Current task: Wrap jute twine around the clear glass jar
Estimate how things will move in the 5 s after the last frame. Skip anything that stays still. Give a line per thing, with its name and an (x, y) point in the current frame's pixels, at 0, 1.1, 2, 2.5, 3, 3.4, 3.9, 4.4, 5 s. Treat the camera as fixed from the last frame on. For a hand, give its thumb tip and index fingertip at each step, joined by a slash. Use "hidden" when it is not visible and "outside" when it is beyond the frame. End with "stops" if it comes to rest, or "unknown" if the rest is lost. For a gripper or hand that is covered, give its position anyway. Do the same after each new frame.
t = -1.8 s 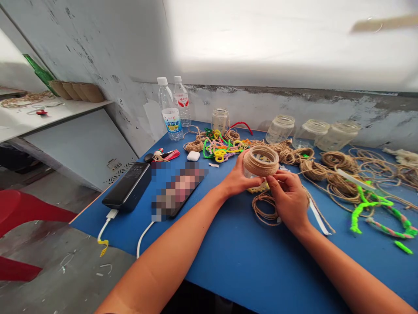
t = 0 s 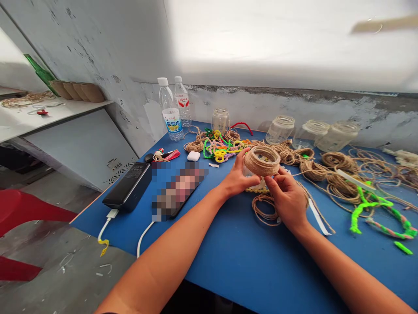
twine-wrapped clear glass jar: (261, 166) (261, 166) (261, 165) (260, 166) (258, 166) (250, 159) (254, 157) (242, 149) (246, 157)
pale yellow braided cord: (257, 189) (257, 189) (257, 189) (257, 189) (257, 189) (257, 189) (263, 183) (261, 174) (279, 160)
left hand: (263, 180)/(251, 148) (261, 178)/(252, 149) (271, 184)/(251, 148) (269, 181)/(250, 150) (271, 182)/(253, 150) (265, 166)/(244, 143) (269, 173)/(241, 140) (259, 160)/(228, 138) (263, 162)/(238, 142)
right hand: (267, 178)/(269, 185) (265, 179)/(269, 186) (268, 178)/(268, 183) (269, 178)/(270, 184) (270, 178)/(268, 181) (281, 173)/(267, 175) (259, 183)/(258, 170) (268, 173)/(264, 178) (287, 168)/(283, 169)

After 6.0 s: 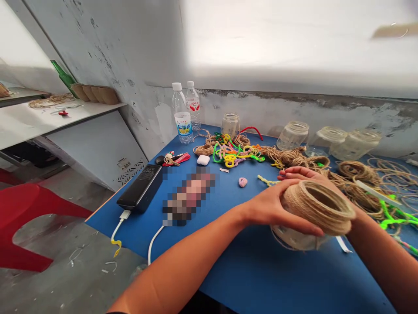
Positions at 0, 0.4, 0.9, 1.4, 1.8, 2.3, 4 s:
twine-wrapped clear glass jar: (312, 215) (323, 238) (322, 237) (321, 238) (290, 189) (267, 168) (261, 165)
thick jute twine bundle: (296, 207) (296, 207) (296, 207) (296, 207) (296, 207) (313, 228) (322, 194)
pale yellow braided cord: (269, 180) (261, 183) hidden hidden hidden hidden hidden
small pink round object: (242, 182) (242, 182) (242, 182) (246, 159) (256, 166) hidden hidden
left hand: (330, 241)/(324, 192) (334, 269)/(338, 220) (331, 266)/(347, 220) (334, 267)/(343, 225) (295, 190)/(297, 168) (272, 163)/(265, 148) (278, 166)/(252, 146)

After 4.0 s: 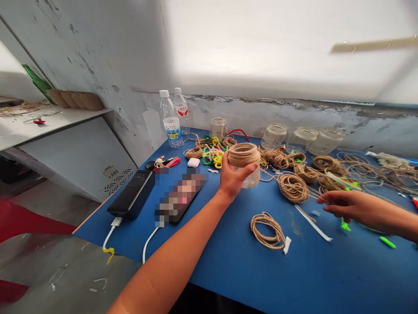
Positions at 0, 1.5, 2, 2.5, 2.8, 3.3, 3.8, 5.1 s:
twine-wrapped clear glass jar: (245, 165) (246, 167) (250, 170) stops
left hand: (259, 164)/(237, 148) (260, 169)/(237, 151) (263, 177)/(240, 153) (264, 181)/(244, 155) (265, 182)/(244, 156) (265, 184)/(243, 157) stops

